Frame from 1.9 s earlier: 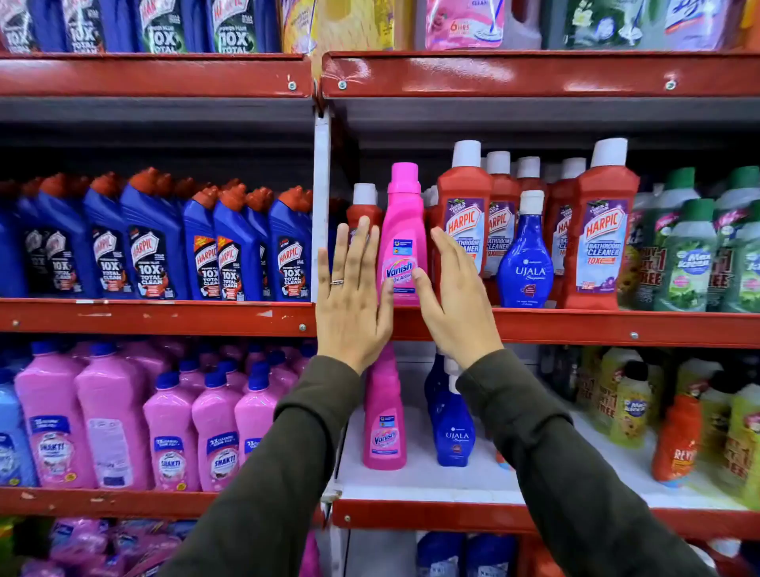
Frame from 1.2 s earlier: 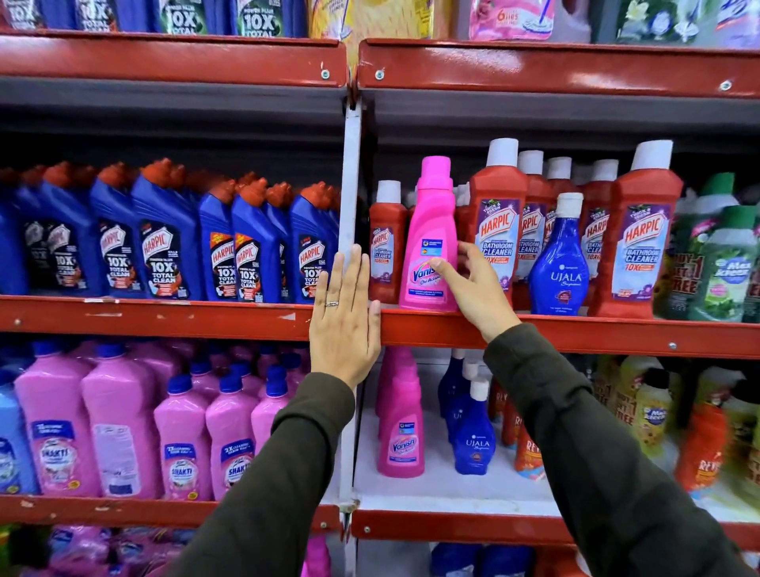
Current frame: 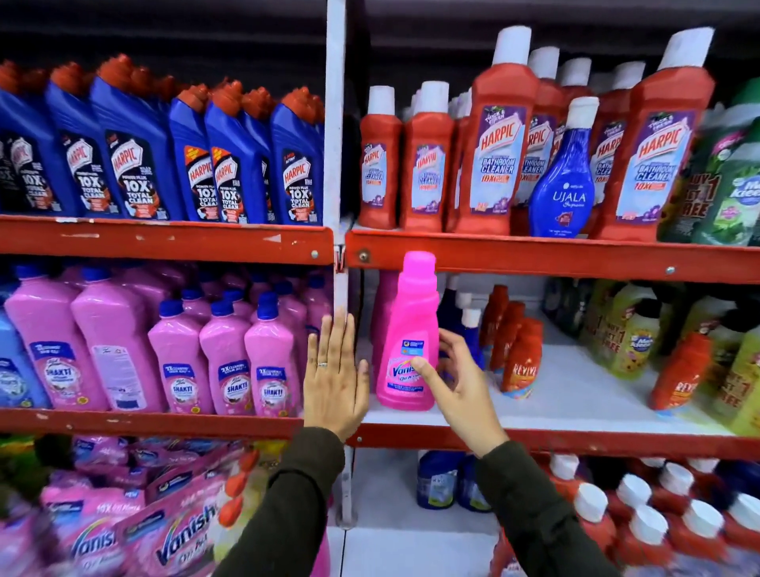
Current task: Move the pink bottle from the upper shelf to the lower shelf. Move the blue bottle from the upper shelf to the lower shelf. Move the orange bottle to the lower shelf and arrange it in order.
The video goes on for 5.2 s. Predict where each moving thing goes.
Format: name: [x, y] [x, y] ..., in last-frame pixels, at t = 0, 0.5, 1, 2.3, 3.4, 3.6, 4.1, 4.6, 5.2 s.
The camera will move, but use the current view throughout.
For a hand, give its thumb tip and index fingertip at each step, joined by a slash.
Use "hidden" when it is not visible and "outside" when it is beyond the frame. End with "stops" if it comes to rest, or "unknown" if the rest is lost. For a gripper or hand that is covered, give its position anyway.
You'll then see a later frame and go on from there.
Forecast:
pink Vanish bottle: [411, 334] [404, 358] [398, 363] [436, 377] stops
blue Ujala bottle: [565, 175] [565, 175] [565, 175] [571, 175] [568, 193] [555, 252] [501, 375] [479, 376] [484, 367]
left hand: [359, 360]/[343, 313] [360, 394]/[337, 355] [360, 395]/[339, 356] [474, 232]/[465, 180] [474, 238]/[468, 186] [463, 274]/[457, 223] [428, 391]/[411, 349] [418, 409]/[398, 372] [467, 398]/[451, 358]
right hand: [416, 360]/[426, 333] [405, 379]/[417, 356] [401, 386]/[411, 363] [560, 203]/[592, 161] [577, 192]/[586, 165] [561, 256]/[571, 224] [502, 384]/[509, 351] [479, 385]/[486, 357] [492, 386]/[502, 360]

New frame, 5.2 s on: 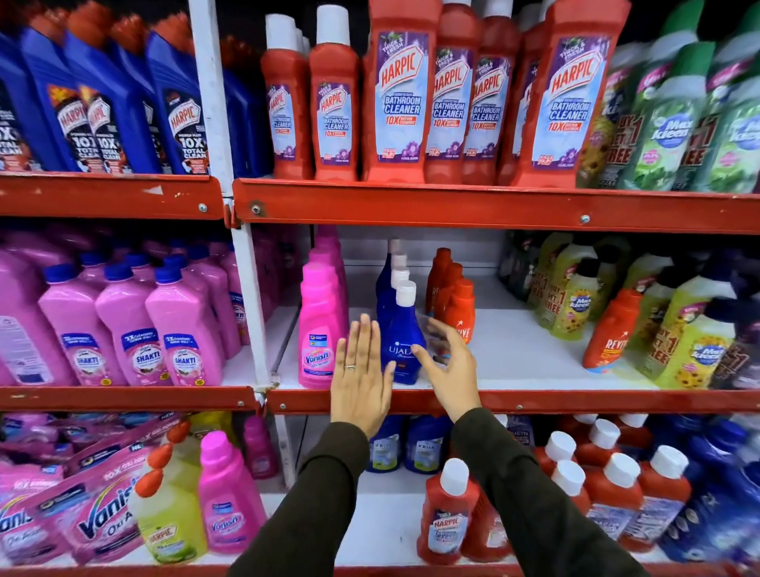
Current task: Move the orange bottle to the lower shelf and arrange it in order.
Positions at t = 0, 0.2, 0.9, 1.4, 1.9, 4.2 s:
orange Revive bottle: [612, 331] [612, 331] [611, 330] [579, 317] [479, 334] [466, 343]
left hand: [387, 360]/[365, 319] [420, 357]/[404, 312] [428, 361]/[415, 319] [427, 360]/[414, 320] [427, 362]/[413, 324] [380, 340]/[392, 339]
right hand: [415, 347]/[428, 321] [453, 341]/[462, 318] [610, 318]/[632, 319] [577, 302]/[598, 301] [469, 320]/[492, 311] [430, 337]/[417, 343]

